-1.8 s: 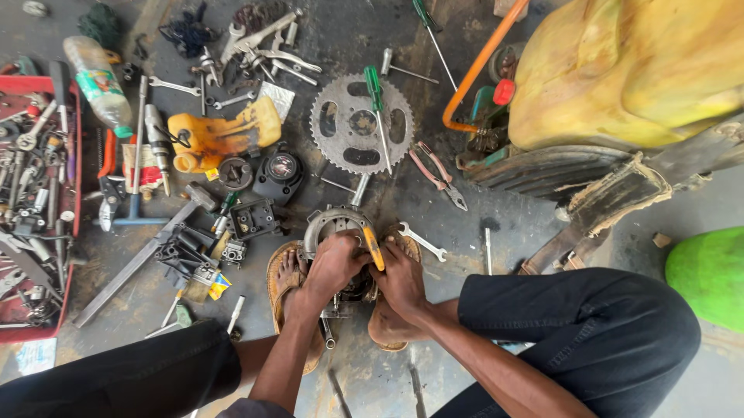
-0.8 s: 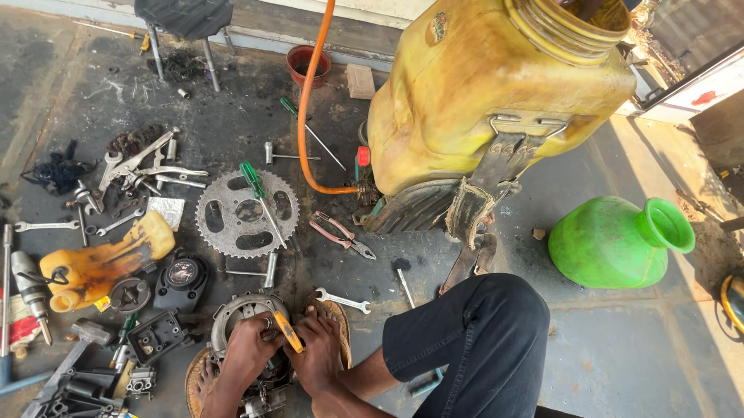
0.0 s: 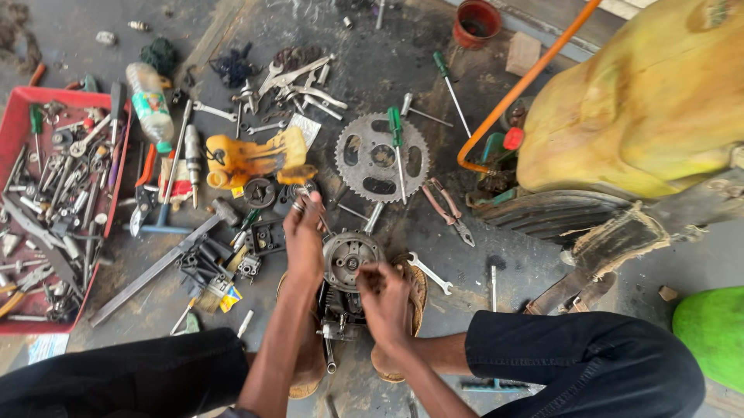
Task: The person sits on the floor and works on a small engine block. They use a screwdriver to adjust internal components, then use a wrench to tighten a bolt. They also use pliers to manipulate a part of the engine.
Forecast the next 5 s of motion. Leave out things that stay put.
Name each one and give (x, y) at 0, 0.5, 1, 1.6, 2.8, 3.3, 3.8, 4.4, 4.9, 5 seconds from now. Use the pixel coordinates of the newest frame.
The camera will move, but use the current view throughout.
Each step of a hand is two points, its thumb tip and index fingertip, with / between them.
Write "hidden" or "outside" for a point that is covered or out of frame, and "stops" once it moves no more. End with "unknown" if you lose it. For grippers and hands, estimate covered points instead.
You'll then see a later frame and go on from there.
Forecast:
yellow-handled screwdriver: (301, 188) (331, 223) (239, 210) (249, 211) (326, 177) (423, 222) (421, 221) (535, 214) (500, 212) (495, 212)
round metal engine cover: (351, 258) (351, 258) (351, 258) (351, 258) (351, 258) (351, 258) (355, 256) (430, 248) (453, 253) (454, 251)
left hand: (314, 197)/(317, 208) (338, 226)/(344, 234) (250, 206)/(261, 213) (254, 211)/(268, 215) (327, 210)/(341, 205) (401, 239)/(401, 242) (341, 296)/(367, 234) (416, 293)/(430, 222) (457, 267)/(470, 235) (461, 263)/(474, 233)
right hand: (356, 275)/(357, 269) (355, 252)/(353, 236) (342, 262)/(341, 252) (335, 267)/(332, 256) (369, 223)/(390, 191) (411, 221)/(413, 198) (411, 223)/(410, 201) (521, 210)/(536, 190) (490, 211)/(496, 192) (486, 212)/(491, 194)

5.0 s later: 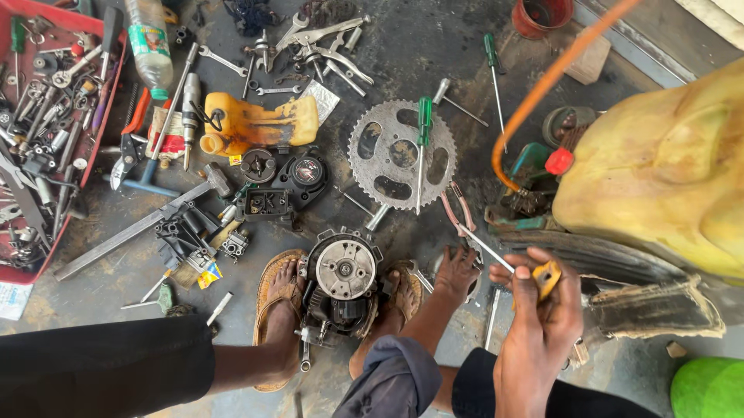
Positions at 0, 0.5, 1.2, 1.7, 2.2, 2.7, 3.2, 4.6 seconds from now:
yellow-handled screwdriver: (534, 275) (517, 287) (366, 288) (314, 289) (312, 291) (307, 296) (305, 294) (303, 306)
left hand: (467, 290)/(488, 260) (474, 296)/(479, 272) (277, 306)/(265, 305) (308, 301)/(308, 289) (315, 297)/(313, 287) (293, 296)/(302, 283) (298, 266)/(291, 279) (193, 216)/(193, 201)
right hand: (522, 273)/(532, 252) (520, 278)/(533, 254) (380, 300)/(386, 276) (348, 287)/(352, 269) (336, 291)/(340, 274) (370, 274)/(373, 263) (373, 272)/(383, 256) (365, 278)/(383, 260)

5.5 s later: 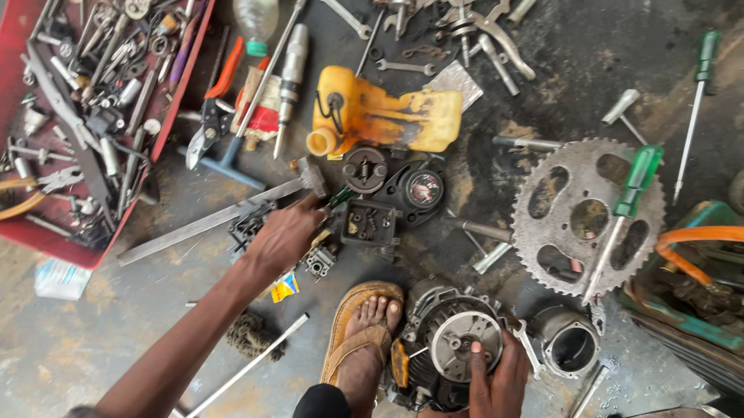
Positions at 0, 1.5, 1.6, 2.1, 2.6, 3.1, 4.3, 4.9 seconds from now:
silver ratchet wrench: (498, 64) (492, 53) (502, 42) (526, 44) (540, 242) outside outside (495, 376)
steel socket: hidden (335, 249) (328, 248) (363, 210) (400, 248) outside outside hidden
small engine block with flywheel: (453, 348) (454, 340) (454, 340) (454, 340) (454, 340) (454, 340) (454, 340) (457, 363)
left hand: (311, 228)/(318, 217) (340, 238)/(344, 235) (333, 236)/(339, 234) (379, 209)/(390, 206) (411, 260)/(412, 236) outside outside (481, 357)/(483, 341)
right hand: (476, 346)/(499, 329) (500, 59)/(496, 25) (511, 41)/(499, 18) (523, 43)/(513, 24) (522, 247)/(514, 215) outside outside (493, 394)/(507, 354)

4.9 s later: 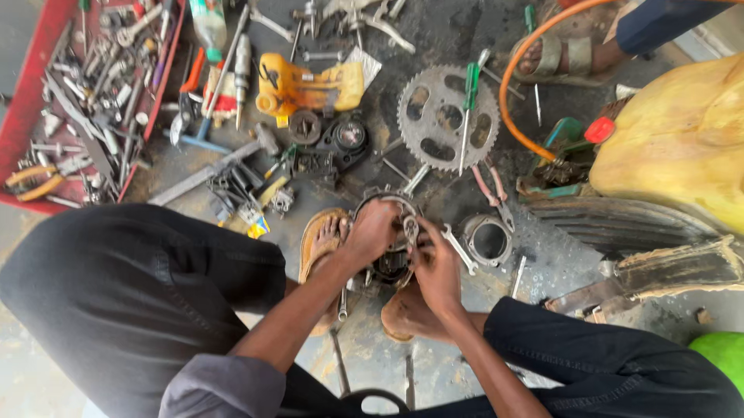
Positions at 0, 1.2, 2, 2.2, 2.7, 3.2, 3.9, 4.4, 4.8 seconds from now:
silver ratchet wrench: (413, 240) (409, 240) (410, 237) (410, 237) (411, 219) (406, 242) (400, 245) (399, 245) (413, 233)
left hand: (403, 231)/(402, 220) (387, 236)/(405, 193) (400, 230)/(398, 193) (401, 229)/(398, 193) (412, 252)/(401, 198) (392, 232)/(399, 215) stops
right hand: (412, 250)/(414, 217) (405, 245)/(408, 221) (394, 234)/(413, 233) (395, 234)/(414, 234) (415, 230)/(408, 213) (402, 262)/(403, 258) (398, 274)/(407, 283) (397, 272)/(409, 283) (421, 252)/(424, 250)

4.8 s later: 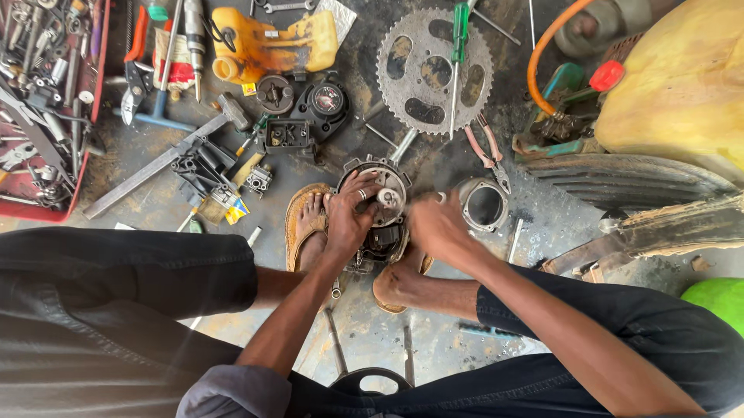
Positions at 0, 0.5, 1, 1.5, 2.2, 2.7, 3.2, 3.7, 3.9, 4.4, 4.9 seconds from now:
silver ratchet wrench: (403, 202) (404, 195) (402, 186) (404, 213) (395, 176) (385, 214) (408, 201) (390, 181) (409, 205) (397, 214) (382, 184)
right hand: (413, 221)/(417, 219) (423, 199)/(418, 180) (433, 179)/(421, 165) (415, 239)/(421, 237) (422, 159)/(407, 147) (365, 243)/(363, 256) (443, 201)/(439, 209) (408, 158)/(395, 143) (425, 229)/(431, 235) (398, 241)/(416, 246) (372, 159)/(367, 154)

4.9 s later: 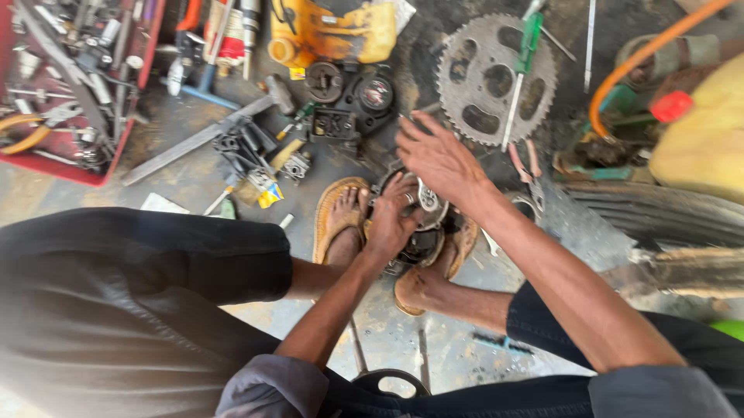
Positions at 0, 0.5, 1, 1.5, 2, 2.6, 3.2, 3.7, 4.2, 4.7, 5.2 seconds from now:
silver ratchet wrench: (424, 188) (425, 223) (438, 179) (441, 226) (438, 176) (448, 219) (442, 226) (452, 208) (452, 201) stops
right hand: (418, 161)/(413, 156) (409, 263)/(407, 276) (452, 162)/(439, 141) (429, 259)/(426, 267) (453, 153)/(434, 136) (459, 255)/(462, 257) (433, 234)/(433, 233) (448, 218)/(449, 214) (458, 201)/(457, 193) (463, 208)/(457, 188) (468, 217)/(454, 191)

